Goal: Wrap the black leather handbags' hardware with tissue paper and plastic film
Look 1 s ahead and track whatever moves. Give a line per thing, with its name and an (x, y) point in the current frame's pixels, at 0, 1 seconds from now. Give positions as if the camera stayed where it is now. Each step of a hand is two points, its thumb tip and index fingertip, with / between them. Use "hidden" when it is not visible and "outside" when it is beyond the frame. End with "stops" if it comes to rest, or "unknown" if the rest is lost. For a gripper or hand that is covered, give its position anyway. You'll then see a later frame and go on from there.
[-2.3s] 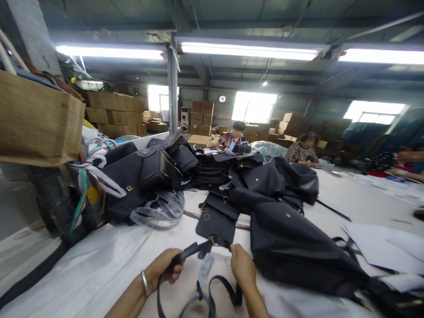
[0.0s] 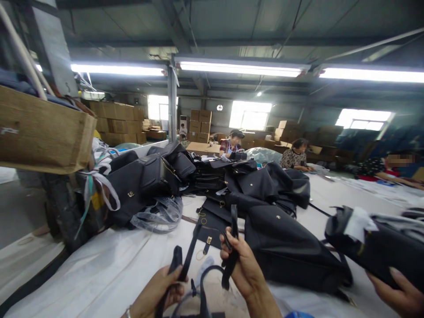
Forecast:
black leather handbag with straps: (199, 311) outside
left hand: (186, 268)/(185, 274) (214, 296)/(210, 291)
right hand: (230, 235)/(228, 231) (241, 258)/(225, 255)

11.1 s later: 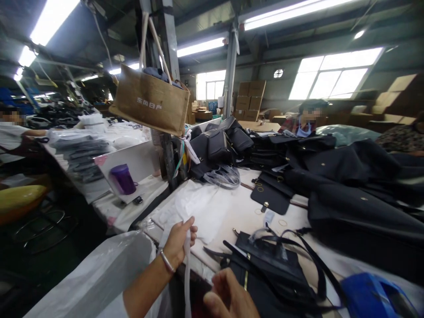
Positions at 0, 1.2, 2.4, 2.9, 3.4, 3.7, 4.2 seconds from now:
black leather handbag with straps: (268, 278) (268, 278) (262, 272) (259, 267) (261, 267) (262, 267) (266, 272)
translucent plastic strap sleeve: (187, 261) (215, 272) (205, 274) (205, 268) (203, 268) (207, 273) (210, 279)
left hand: (195, 217)/(191, 225) (218, 249)/(215, 271) (215, 269)/(213, 269) (210, 264)/(209, 265) (210, 263)/(210, 263) (210, 267)/(213, 267) (218, 274)/(219, 282)

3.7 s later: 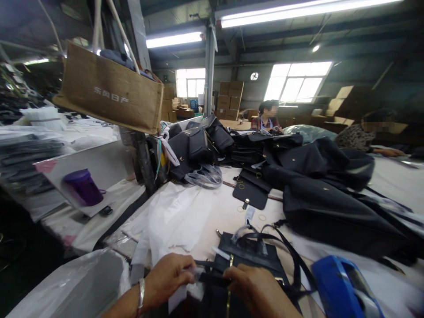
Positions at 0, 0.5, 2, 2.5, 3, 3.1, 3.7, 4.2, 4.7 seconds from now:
black leather handbag with straps: (244, 278) (249, 281) hidden (332, 282) (295, 287) (276, 298) (248, 286) (248, 280) (248, 280)
translucent plastic strap sleeve: (187, 290) (190, 297) hidden hidden (233, 264) (230, 249) (235, 244) (230, 249) (230, 249)
translucent plastic strap sleeve: hidden hidden hidden hidden hidden hidden (185, 265) (195, 272) (194, 276)
left hand: (191, 280)/(194, 280) (200, 287)/(200, 297) unknown

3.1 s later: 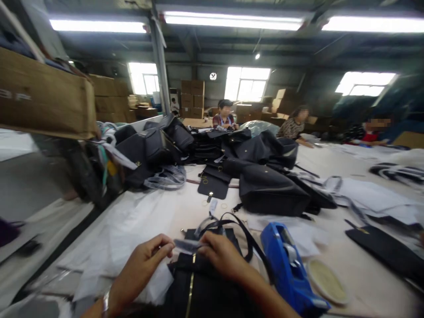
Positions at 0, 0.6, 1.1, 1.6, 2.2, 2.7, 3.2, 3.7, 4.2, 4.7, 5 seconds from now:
black leather handbag with straps: (205, 278) (193, 276) (182, 272) (182, 272) (182, 272) (182, 272) (182, 272) (191, 275) (175, 279) (185, 284) (185, 282)
translucent plastic strap sleeve: (182, 247) (191, 239) (182, 246) stops
translucent plastic strap sleeve: hidden (133, 281) (144, 285) (144, 289) (150, 247) (155, 262) (146, 296) (122, 311) (121, 306) (128, 306) (146, 307)
left hand: (172, 247)/(172, 257) (148, 246)/(147, 258) (148, 247)/(150, 258) (154, 269)/(157, 272) (98, 274)/(120, 244) (161, 269)/(164, 259) (145, 299)/(147, 292) (128, 303)/(118, 315) (120, 304)/(114, 315) (126, 308)/(124, 313) (143, 306)/(148, 311)
right hand: (200, 253)/(199, 253) (211, 241)/(205, 230) (152, 276)/(161, 281) (163, 265)/(173, 273) (182, 241)/(186, 251) (165, 249)/(174, 261) (156, 285)/(160, 292) (160, 273)/(159, 273) (170, 272)/(164, 279) (173, 282)/(170, 289) (176, 294)/(168, 297)

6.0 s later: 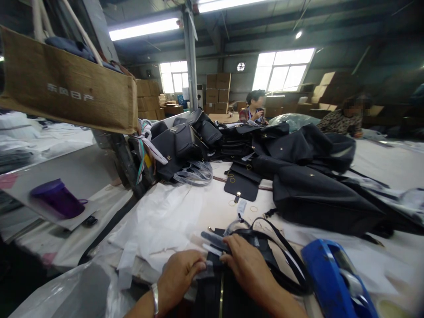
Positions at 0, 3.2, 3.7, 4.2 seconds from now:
black leather handbag with straps: (235, 278) (241, 263) (246, 274) (248, 288)
translucent plastic strap sleeve: (205, 269) (207, 286) outside outside
left hand: (205, 264)/(205, 272) (166, 218)/(164, 211) outside unknown

